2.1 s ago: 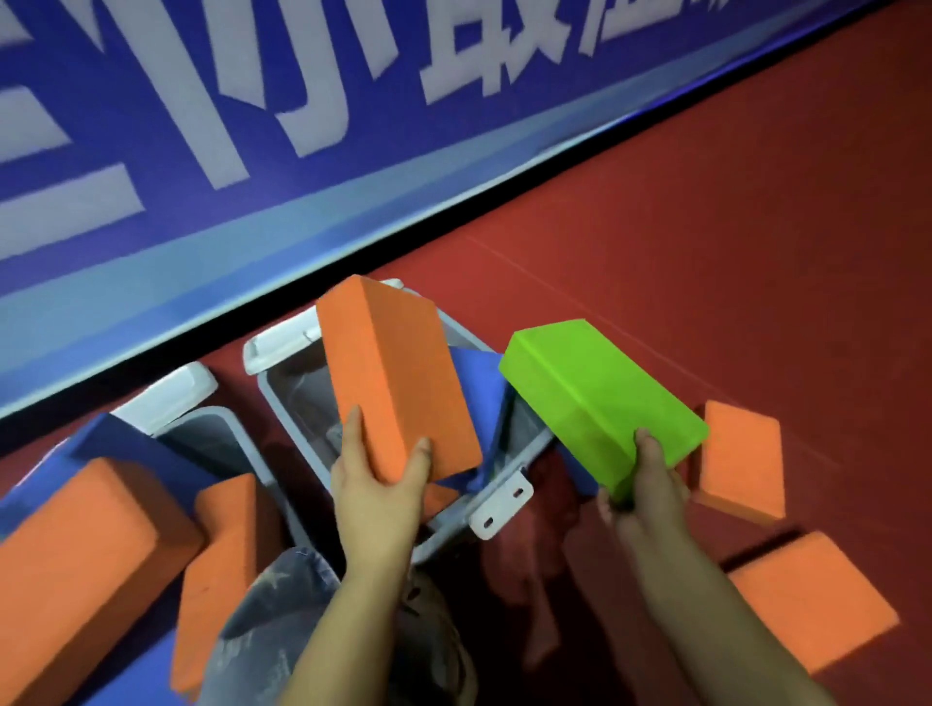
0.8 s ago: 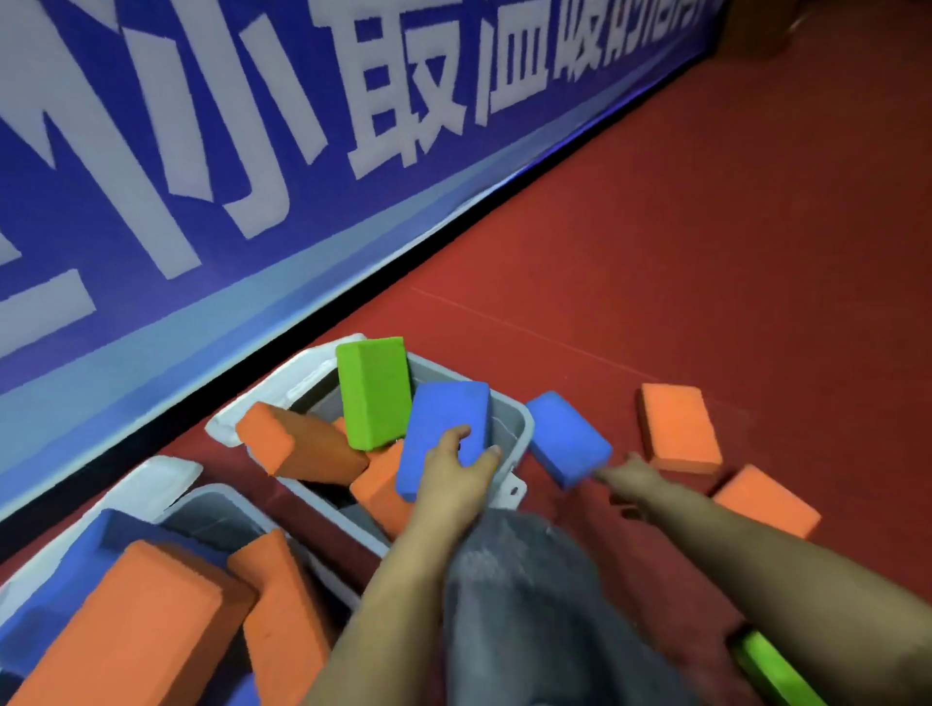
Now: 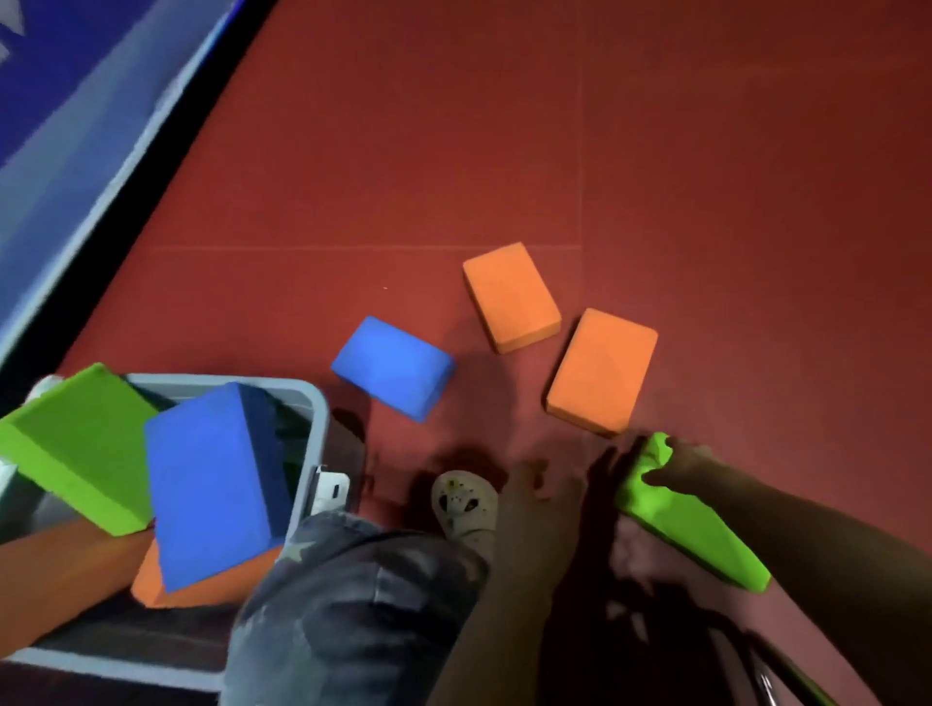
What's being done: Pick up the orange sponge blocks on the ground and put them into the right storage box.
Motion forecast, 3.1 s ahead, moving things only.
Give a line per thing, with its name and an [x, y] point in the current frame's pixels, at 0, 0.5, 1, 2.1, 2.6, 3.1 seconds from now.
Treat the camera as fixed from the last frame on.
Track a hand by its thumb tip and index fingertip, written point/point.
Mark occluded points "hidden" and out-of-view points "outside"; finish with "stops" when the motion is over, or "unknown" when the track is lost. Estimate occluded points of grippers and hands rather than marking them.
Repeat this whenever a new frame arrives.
green sponge block: [687, 517] [697, 510] [636, 510] [498, 426] [386, 413] outside
orange sponge block: [601, 370] [601, 370] [601, 370] [599, 361] [465, 386] [138, 445]
left hand: [580, 464]/[565, 454] [593, 431]/[608, 427] [568, 420]/[547, 423] [523, 420]/[453, 400] [403, 420]/[317, 396] outside
right hand: [635, 470]/[673, 447] [652, 480]/[688, 447] [609, 480]/[622, 450] [587, 403]/[616, 417] unknown

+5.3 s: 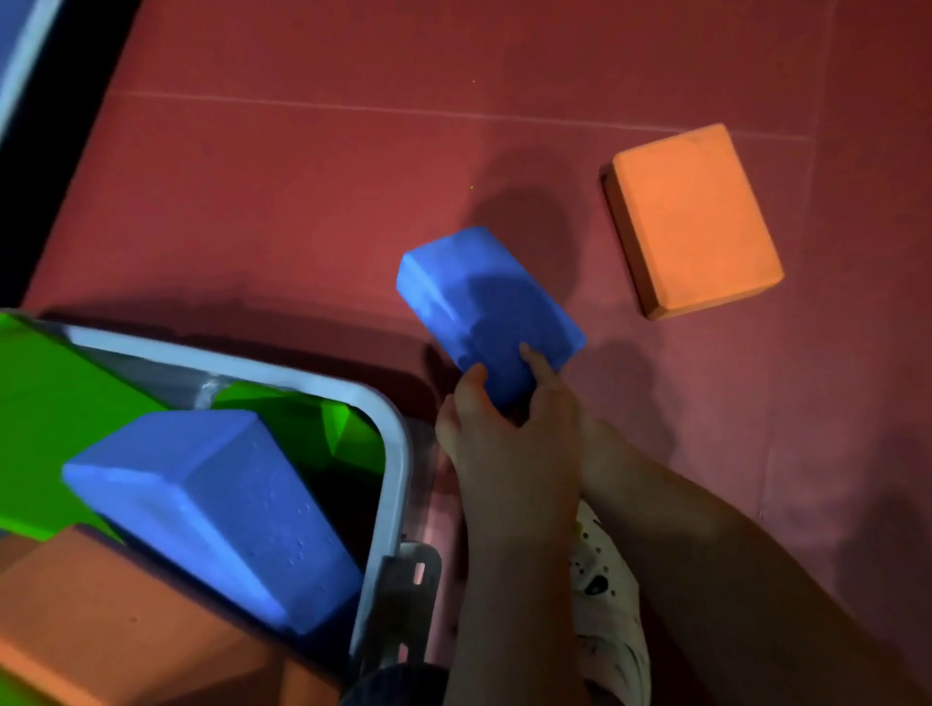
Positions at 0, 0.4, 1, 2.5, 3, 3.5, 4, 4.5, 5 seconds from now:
orange sponge block: [695, 220] [695, 220] [695, 220] [696, 256] [513, 252] outside outside outside outside
blue sponge block: [488, 310] [531, 341] [503, 301] [528, 310] hidden hidden hidden outside outside

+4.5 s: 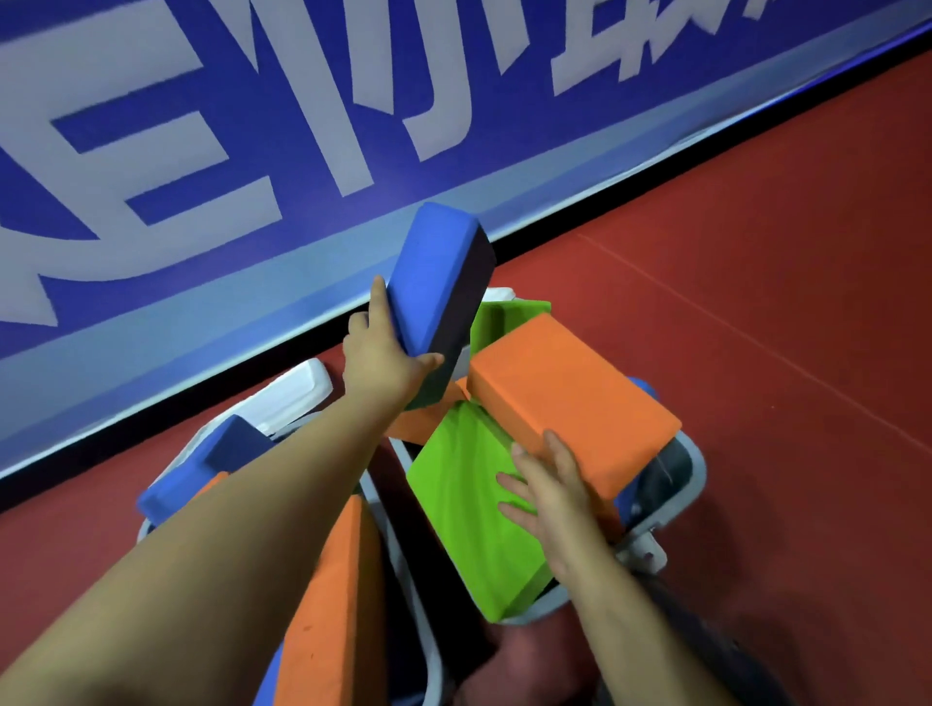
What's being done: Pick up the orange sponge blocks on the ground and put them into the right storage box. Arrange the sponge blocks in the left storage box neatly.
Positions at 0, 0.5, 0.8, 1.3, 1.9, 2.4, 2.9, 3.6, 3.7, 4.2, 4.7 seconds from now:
blue sponge block: [437, 296] [478, 316] [474, 325] [462, 333] stops
grey storage box with white lid: [291, 575] [291, 575] [291, 575] [291, 575] [298, 598] [298, 629] [290, 666] stops
orange sponge block: [332, 611] [332, 611] [332, 611] [332, 611] [332, 611] [332, 611] [346, 701] [348, 683] [347, 680] [364, 621] [397, 649]
left hand: [440, 352]/[371, 273] [469, 383]/[453, 303] [447, 365]/[422, 304] outside outside outside outside outside outside outside outside
right hand: [510, 447]/[534, 426] [536, 418]/[529, 420] [522, 425]/[516, 426] [378, 695]/[392, 692] [395, 688]/outside outside outside/[356, 667] outside/[342, 651] outside/[338, 617] [287, 602]/[347, 543] [312, 630]/[359, 569]

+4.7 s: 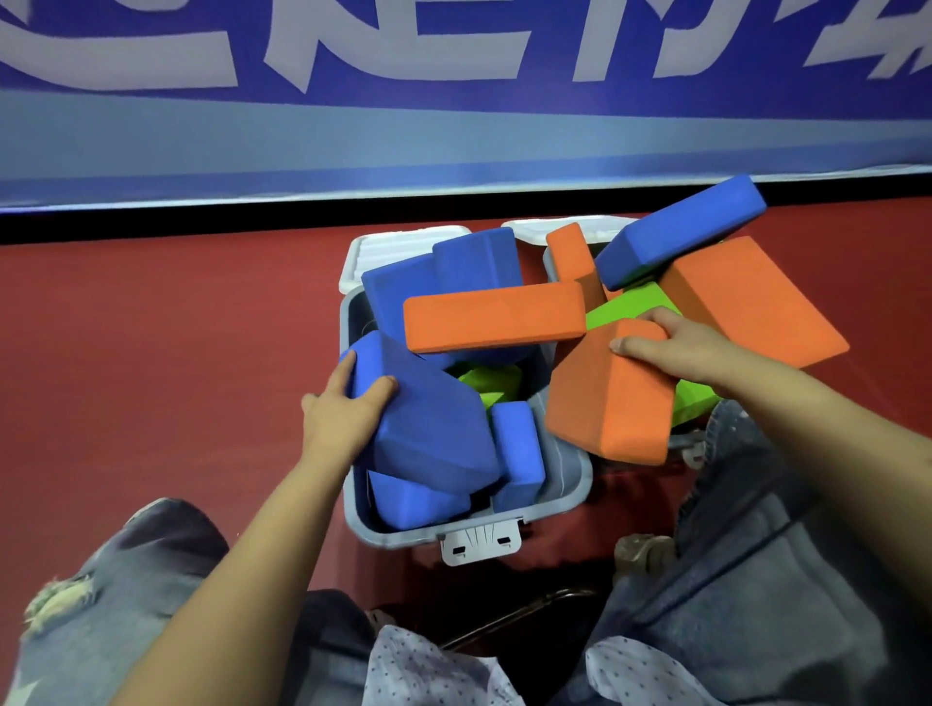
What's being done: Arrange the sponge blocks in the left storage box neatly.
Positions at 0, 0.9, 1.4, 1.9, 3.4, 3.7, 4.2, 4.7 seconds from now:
orange sponge block: [612, 393] [531, 469] [541, 438] [553, 295] [545, 241] [561, 245] [556, 260] [542, 265]
blue sponge block: [422, 413] [356, 380] [354, 348] [363, 307] [498, 229] stops
blue sponge block: [418, 499] [418, 499] [418, 499] [418, 499] [431, 416] [436, 414] [438, 395] [473, 431]
left hand: [391, 375]/[351, 345] [345, 360]/[300, 325] [338, 349]/[288, 315] [310, 325]/[281, 337] [421, 415]/[388, 377] [428, 429]/[400, 393] [422, 410]/[359, 368] [476, 446]/[411, 409]
right hand: [612, 337]/[628, 326] [514, 433]/[526, 392] [553, 388]/[565, 361] [578, 304]/[611, 252] [551, 342]/[581, 280] [554, 340]/[562, 290] [538, 353]/[562, 317] [536, 357]/[558, 324]

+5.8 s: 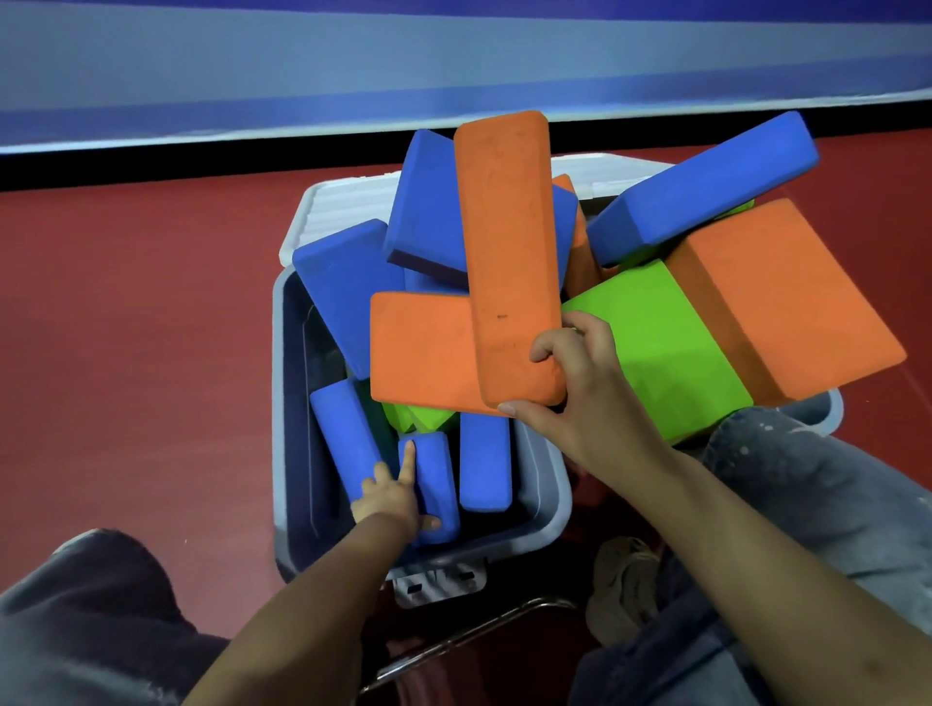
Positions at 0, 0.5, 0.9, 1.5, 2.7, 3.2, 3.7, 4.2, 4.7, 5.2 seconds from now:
orange sponge block: [510, 259] [524, 253] [540, 246] [548, 244] [574, 242] [524, 256] [435, 351] [488, 272] [555, 144] [477, 222]
blue sponge block: [437, 207] [437, 207] [437, 207] [437, 207] [439, 202] [244, 299] [250, 373] [250, 281] [422, 271] [421, 281]
left hand: [439, 517]/[406, 440] [491, 459]/[474, 419] [536, 478]/[475, 426] [508, 488]/[480, 435] [437, 211]/[362, 177] [194, 347]/[109, 333] [186, 373]/[67, 353] [163, 327]/[161, 340] [336, 305]/[343, 301] [318, 318]/[330, 336]
right hand: [501, 408]/[534, 356] [522, 398]/[553, 347] [546, 388]/[552, 300] [536, 394]/[556, 299] [560, 363]/[606, 285] [552, 373]/[568, 287] [506, 429]/[481, 354] [536, 361]/[554, 294] [612, 317]/[665, 234] [526, 339]/[543, 263]

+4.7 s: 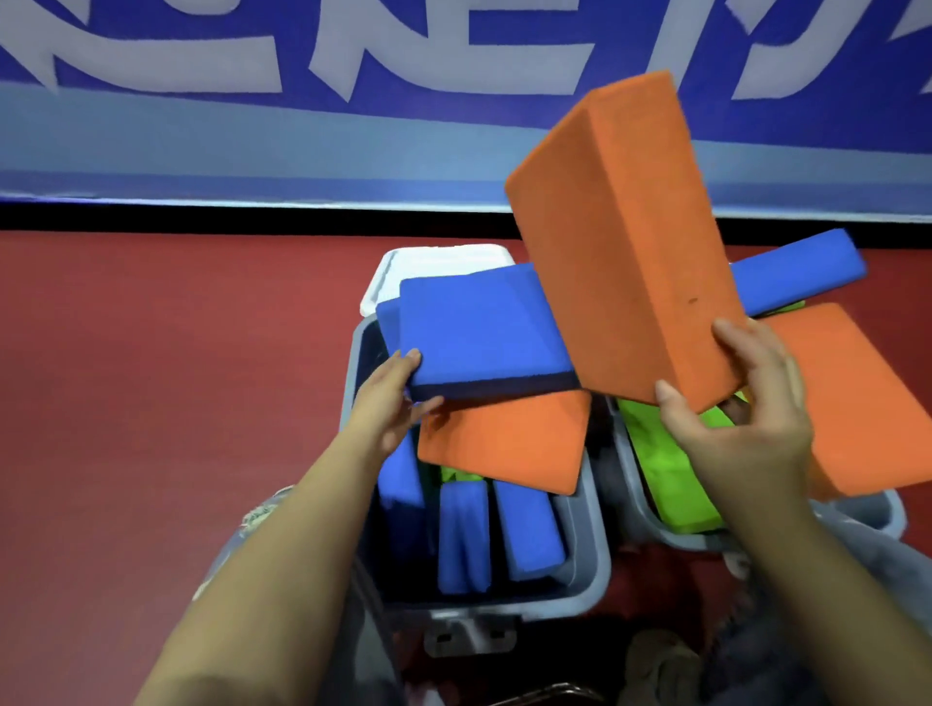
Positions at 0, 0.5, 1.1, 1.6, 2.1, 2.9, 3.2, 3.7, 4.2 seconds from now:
orange sponge block: [629, 245] [557, 297] [526, 305] [529, 297] [532, 298] [631, 312] [692, 338] [699, 324] [723, 337]
orange sponge block: [505, 437] [505, 437] [505, 437] [505, 437] [505, 437] [505, 439] [509, 442] [507, 421] [508, 399]
blue sponge block: [402, 492] [402, 492] [403, 484] [400, 492] [399, 536] [481, 532] stops
blue sponge block: [389, 323] [389, 323] [401, 337] [382, 392] stops
left hand: [419, 352]/[423, 349] [396, 362]/[401, 379] [405, 432]/[395, 400] [410, 463]/[405, 470] [424, 531]/[392, 471] [470, 395]/[459, 427] [431, 408]/[437, 447] [467, 404]/[429, 407] [488, 385]/[440, 368]
right hand: [670, 385]/[718, 322] [589, 396]/[610, 335] [560, 410]/[579, 354] [559, 401]/[581, 345] [558, 401]/[579, 344] [650, 390]/[676, 337] [700, 412]/[741, 357] [706, 411]/[730, 354] [731, 420]/[743, 367]

